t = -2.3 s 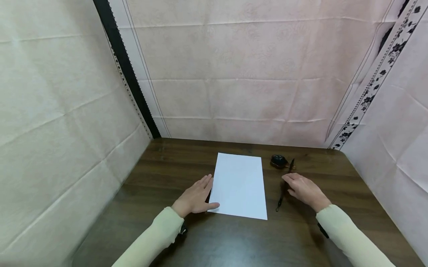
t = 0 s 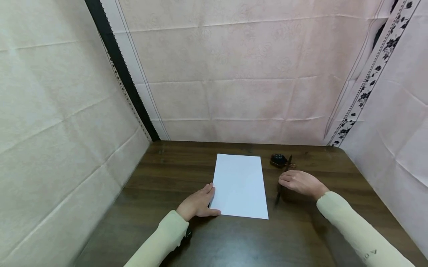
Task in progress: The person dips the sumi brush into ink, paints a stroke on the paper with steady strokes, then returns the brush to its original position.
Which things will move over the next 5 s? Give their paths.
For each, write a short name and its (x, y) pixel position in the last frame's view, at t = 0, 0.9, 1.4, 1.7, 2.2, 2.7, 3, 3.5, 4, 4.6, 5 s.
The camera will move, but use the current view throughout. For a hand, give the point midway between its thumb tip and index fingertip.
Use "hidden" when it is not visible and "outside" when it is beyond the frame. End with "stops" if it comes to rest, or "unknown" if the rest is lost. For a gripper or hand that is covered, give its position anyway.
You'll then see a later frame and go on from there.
dark sumi brush: (284, 179) (280, 157) (267, 147) (257, 145) (246, 137) (242, 136) (238, 142) (238, 150) (252, 148) (278, 143) (291, 140)
right hand: (284, 181) (280, 161) (265, 151) (255, 147) (241, 138) (237, 138) (234, 143) (234, 150) (250, 148) (275, 141) (287, 139)

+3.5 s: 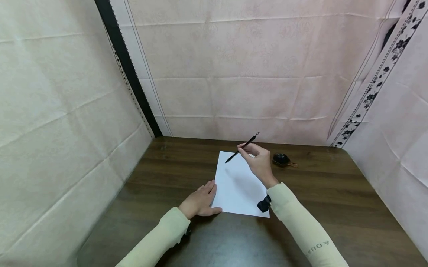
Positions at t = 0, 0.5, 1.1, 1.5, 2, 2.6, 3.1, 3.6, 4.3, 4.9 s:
dark sumi brush: (241, 148) (255, 147) (282, 143) (295, 140) (298, 142) (297, 146) stops
right hand: (238, 148) (253, 147) (279, 141) (291, 139) (295, 140) (292, 146) stops

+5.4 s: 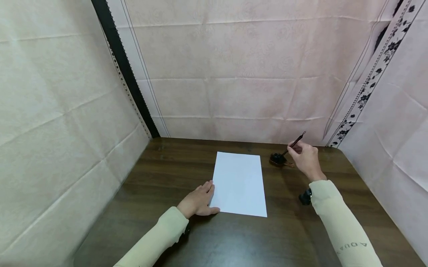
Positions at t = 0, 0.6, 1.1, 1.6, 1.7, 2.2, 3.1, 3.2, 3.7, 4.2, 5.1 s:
dark sumi brush: (292, 146) (292, 147) (302, 143) (311, 150) (311, 151) (309, 150) (310, 133) (308, 129) (286, 125) (260, 134) (240, 151)
right hand: (287, 147) (287, 147) (299, 142) (311, 148) (311, 149) (310, 146) (307, 130) (306, 128) (282, 124) (256, 133) (238, 152)

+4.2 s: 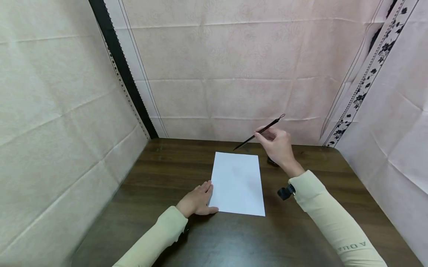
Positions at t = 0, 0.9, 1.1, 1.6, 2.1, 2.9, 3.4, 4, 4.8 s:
dark sumi brush: (257, 133) (239, 151) (237, 156) (234, 160) (235, 162) (242, 162) (248, 163) (259, 163) (266, 155)
right hand: (254, 133) (236, 152) (234, 156) (232, 160) (232, 162) (238, 162) (244, 163) (255, 163) (263, 156)

